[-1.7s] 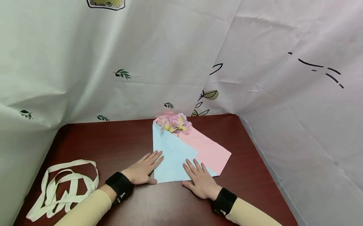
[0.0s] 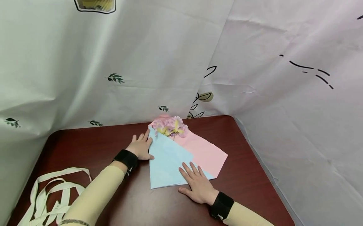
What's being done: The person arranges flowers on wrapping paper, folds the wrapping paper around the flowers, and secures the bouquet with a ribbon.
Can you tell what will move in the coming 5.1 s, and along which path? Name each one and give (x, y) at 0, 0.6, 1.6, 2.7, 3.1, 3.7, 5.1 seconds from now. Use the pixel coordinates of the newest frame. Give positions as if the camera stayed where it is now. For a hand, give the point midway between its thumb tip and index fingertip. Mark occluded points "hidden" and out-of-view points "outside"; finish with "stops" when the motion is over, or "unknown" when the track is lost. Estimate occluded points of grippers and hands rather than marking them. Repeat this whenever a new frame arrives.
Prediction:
pink flower bouquet in blue and pink wrapping paper: (178, 158) (178, 158) (178, 158) (176, 160) (176, 160) (174, 160) (171, 161)
left hand: (153, 150) (159, 171) (163, 178) (178, 181) (178, 180) (181, 179) (177, 162)

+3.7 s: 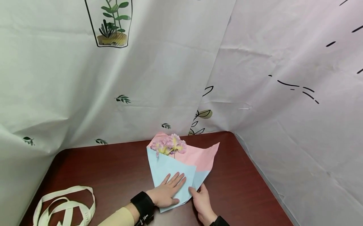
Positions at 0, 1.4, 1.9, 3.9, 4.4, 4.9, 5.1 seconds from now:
pink flower bouquet in blue and pink wrapping paper: (177, 173) (174, 175) (171, 174) (164, 172) (159, 176) stops
left hand: (184, 192) (179, 175) (176, 176) unknown
right hand: (192, 184) (189, 184) (187, 186) (182, 194) (179, 195) (176, 200) (175, 201)

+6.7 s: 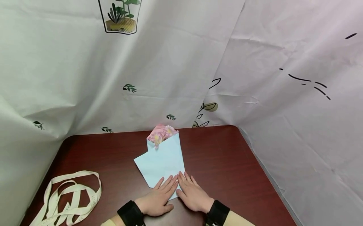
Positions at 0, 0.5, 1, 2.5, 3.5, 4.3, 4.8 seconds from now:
left hand: (177, 197) (177, 197) (177, 197) (177, 196) (167, 162) (170, 168) (170, 168)
right hand: (177, 184) (177, 166) (176, 152) (176, 154) (176, 165) (171, 148) (174, 144)

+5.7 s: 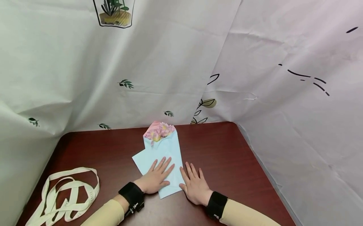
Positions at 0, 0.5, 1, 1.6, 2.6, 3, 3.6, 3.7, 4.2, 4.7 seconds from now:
pink flower bouquet in blue and pink wrapping paper: (162, 158) (162, 158) (162, 158) (158, 161) (158, 162) (171, 159) (234, 149) (235, 150) stops
left hand: (172, 175) (175, 184) (177, 189) (175, 184) (174, 179) (171, 172) (167, 169) unknown

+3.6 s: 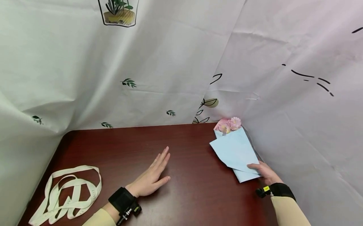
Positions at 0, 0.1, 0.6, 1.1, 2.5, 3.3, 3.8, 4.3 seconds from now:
cream ribbon: (69, 193) (69, 193) (69, 193) (69, 193) (78, 192) (104, 178) (146, 156) (157, 153)
right hand: (252, 165) (255, 163) (262, 158) (263, 158) (232, 147) (186, 160) (154, 178) (199, 161)

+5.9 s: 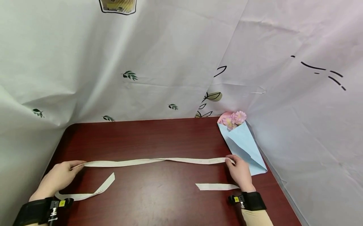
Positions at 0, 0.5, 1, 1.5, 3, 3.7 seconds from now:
pink flower bouquet in blue and pink wrapping paper: (242, 144) (242, 144) (242, 144) (240, 145) (242, 148) (231, 137)
left hand: (83, 166) (86, 168) (85, 161) (85, 162) (90, 163) (127, 152)
right hand: (229, 160) (228, 162) (266, 146) (259, 159) (255, 163) (231, 154)

